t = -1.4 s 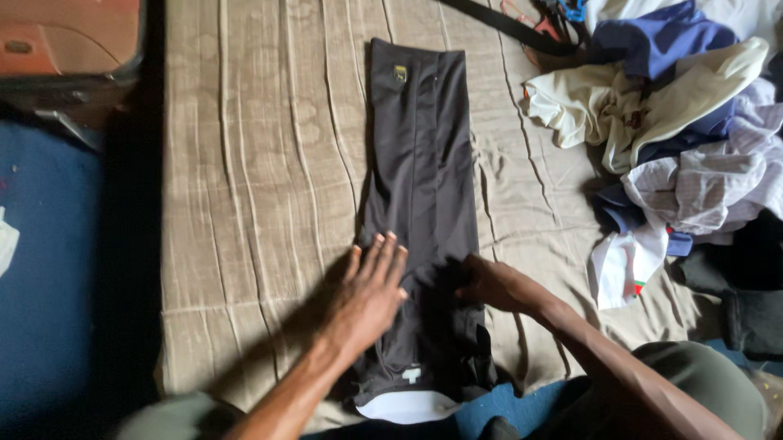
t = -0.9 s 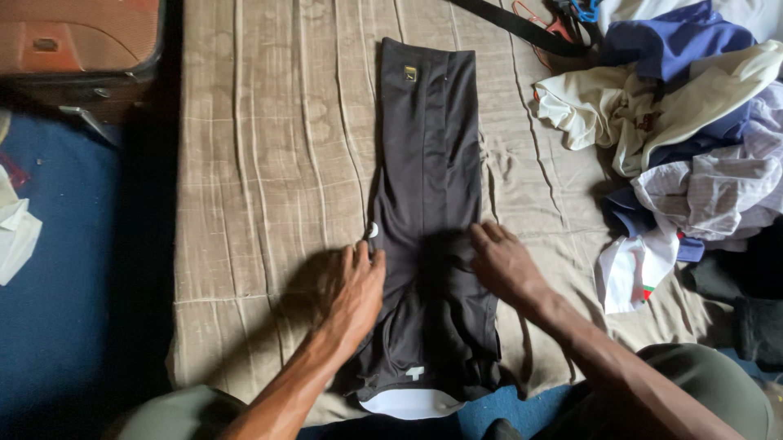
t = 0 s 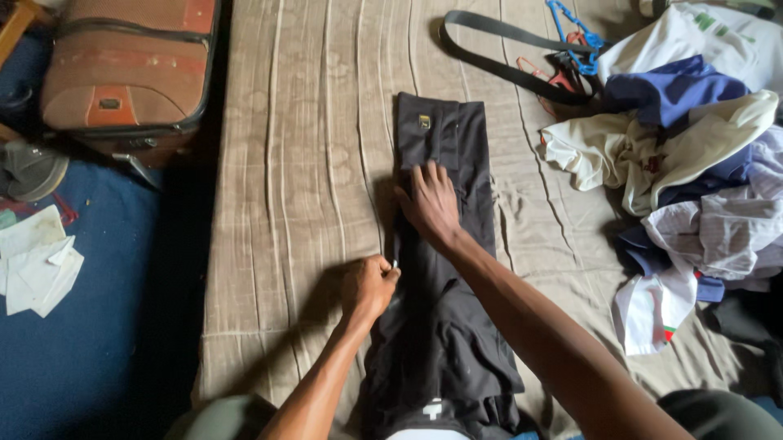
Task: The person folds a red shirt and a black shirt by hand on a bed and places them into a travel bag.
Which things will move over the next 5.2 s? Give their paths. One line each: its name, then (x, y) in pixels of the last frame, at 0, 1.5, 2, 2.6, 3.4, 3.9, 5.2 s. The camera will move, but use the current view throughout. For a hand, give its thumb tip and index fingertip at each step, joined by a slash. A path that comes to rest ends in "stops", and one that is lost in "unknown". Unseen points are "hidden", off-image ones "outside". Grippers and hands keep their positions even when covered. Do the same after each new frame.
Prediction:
black jersey shirt: (443, 263) (443, 267) (446, 283) (456, 283) (450, 280) (456, 283) (445, 279)
left hand: (397, 269)/(386, 275) (398, 293)/(386, 281) (466, 375)/(461, 321) (476, 396)/(465, 393) (433, 370)/(414, 333) (424, 379)/(414, 372) outside/(448, 413)
right hand: (399, 191)/(415, 175) (421, 157)/(436, 128) (463, 275)/(462, 238) (529, 348)/(528, 342) (489, 313)/(480, 321) (449, 406)/(434, 359) outside/(462, 403)

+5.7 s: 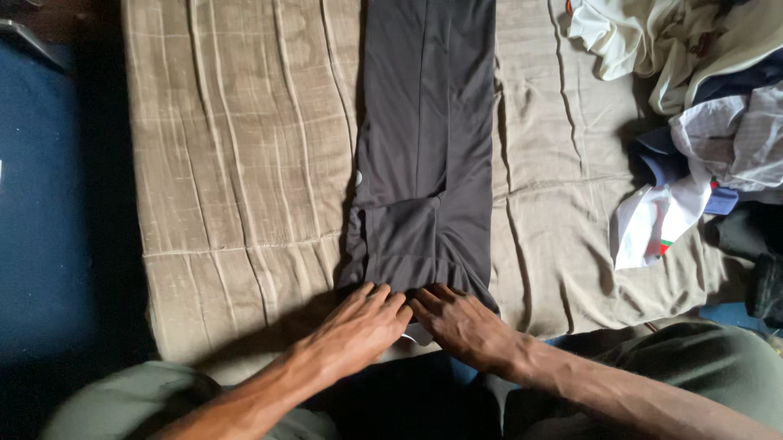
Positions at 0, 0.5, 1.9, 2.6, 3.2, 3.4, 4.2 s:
black jersey shirt: (425, 159) (426, 161) (406, 85) (382, 129) (381, 170) (370, 179) (371, 184)
left hand: (385, 327)/(398, 307) (427, 244)/(423, 181) outside outside (330, 50)/(338, 21) (321, 35)/(328, 12) (321, 71)/(306, 41)
right hand: (438, 329)/(412, 295) (430, 221)/(426, 186) outside (478, 25)/(480, 8) (479, 86)/(479, 70) (473, 79)/(470, 65) (471, 98)/(477, 85)

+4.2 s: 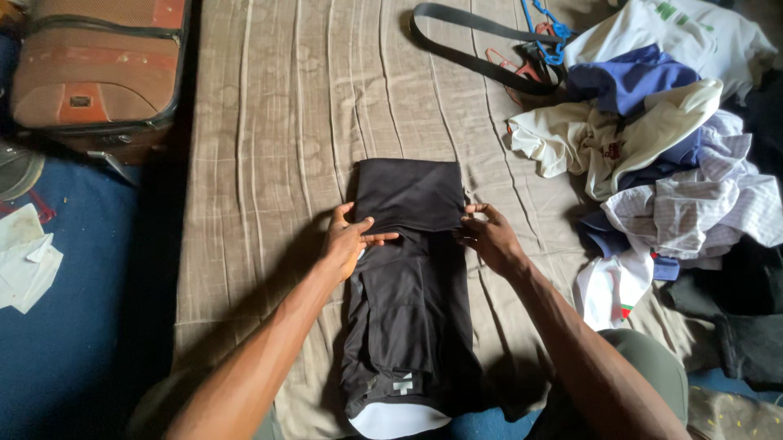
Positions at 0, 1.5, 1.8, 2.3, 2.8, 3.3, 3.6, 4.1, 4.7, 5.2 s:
black jersey shirt: (410, 291) (410, 294) (407, 293) (411, 296) (405, 285) (408, 266) (422, 270) (434, 281) (442, 292) (445, 295)
left hand: (367, 220)/(351, 204) (395, 226)/(396, 192) (392, 197)/(384, 167) (362, 179)/(356, 168) (349, 155)/(343, 150) (355, 161)/(347, 159) (372, 233)/(365, 231) (372, 261)/(371, 252) (413, 284)/(422, 265) (426, 301)/(422, 278)
right hand: (468, 220)/(469, 212) (428, 213)/(423, 190) (401, 204)/(411, 172) (450, 184)/(455, 155) (445, 162)/(446, 155) (459, 158)/(457, 151) (478, 237)/(472, 225) (484, 258)/(477, 243) (443, 271)/(440, 258) (469, 237)/(462, 240)

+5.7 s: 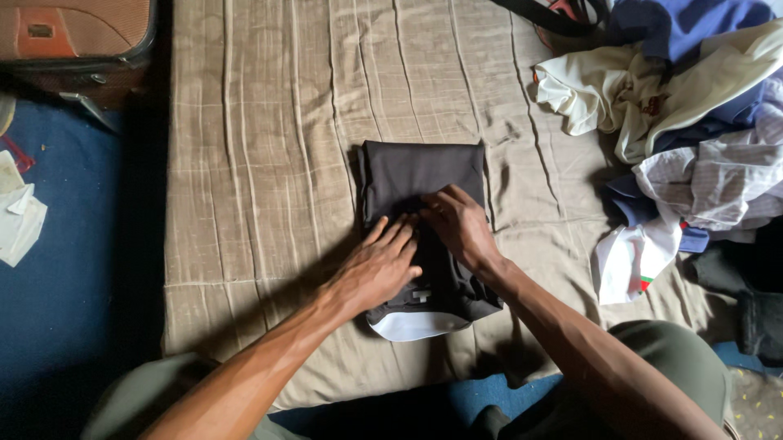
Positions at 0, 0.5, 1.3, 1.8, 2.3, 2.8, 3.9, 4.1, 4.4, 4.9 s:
black jersey shirt: (426, 240) (430, 239) (404, 241) (411, 231) (410, 218) (427, 257) (420, 259) (420, 258) (422, 254) (423, 252)
left hand: (418, 273)/(411, 239) (422, 289)/(412, 245) (381, 189)/(365, 151) (359, 155)/(354, 148) (365, 157)/(360, 150) (384, 290)/(385, 281) (416, 278)/(393, 235) (416, 273)/(395, 231) (414, 270)/(391, 227) (429, 287)/(413, 251)
right hand: (435, 203)/(429, 199) (461, 196)/(454, 180) (413, 194)/(424, 159) (449, 165)/(445, 142) (468, 170)/(468, 159) (483, 286)/(469, 270) (429, 269)/(438, 228) (421, 273)/(429, 229) (430, 263)/(439, 224) (419, 227)/(421, 219)

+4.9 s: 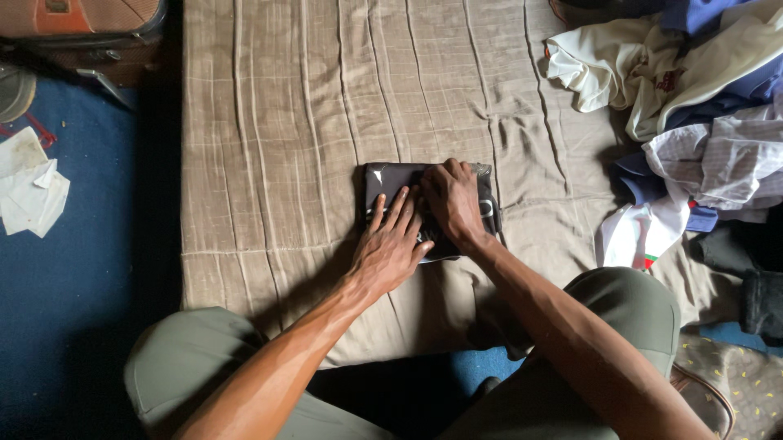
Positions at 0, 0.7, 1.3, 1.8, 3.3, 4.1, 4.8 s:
black jersey shirt: (428, 210) (415, 219) (423, 221) (421, 220) (440, 249) (445, 254) (466, 245)
left hand: (431, 245)/(418, 209) (390, 214)/(372, 174) (381, 216)/(365, 179) (383, 216)/(368, 180) (385, 224)/(367, 209) (435, 266)/(426, 261) (445, 237)/(443, 227)
right hand: (426, 185)/(429, 177) (424, 227)/(429, 186) (468, 202)/(470, 189) (431, 193)/(433, 185) (475, 235)/(472, 217) (467, 228)/(461, 236) (494, 256)/(480, 245)

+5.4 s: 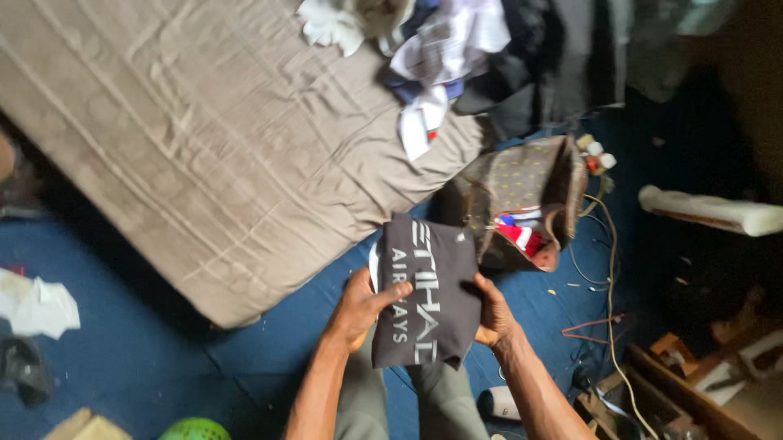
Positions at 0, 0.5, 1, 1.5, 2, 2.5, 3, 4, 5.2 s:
black jersey shirt: (425, 291) (470, 367) (575, 365) (600, 295) (538, 192) (556, 201) (546, 220) (536, 208) (540, 220)
brown patterned travel bag: (520, 202) (520, 202) (520, 202) (520, 202) (544, 183) (506, 190) (511, 191) stops
left hand: (409, 289)/(409, 270) (463, 362)/(466, 338) (576, 351)/(570, 330) (599, 296)/(586, 283) (543, 197)/(528, 195) (552, 211)/(541, 204) (547, 230)/(545, 226) (542, 225)/(540, 202) (530, 217)/(539, 194)
right hand: (476, 275)/(446, 273) (498, 378)/(476, 358) (593, 377)/(569, 357) (623, 303)/(597, 288) (541, 220)/(579, 205) (563, 246)/(566, 241) (566, 240)/(566, 234) (562, 224)/(575, 209) (563, 232)/(579, 220)

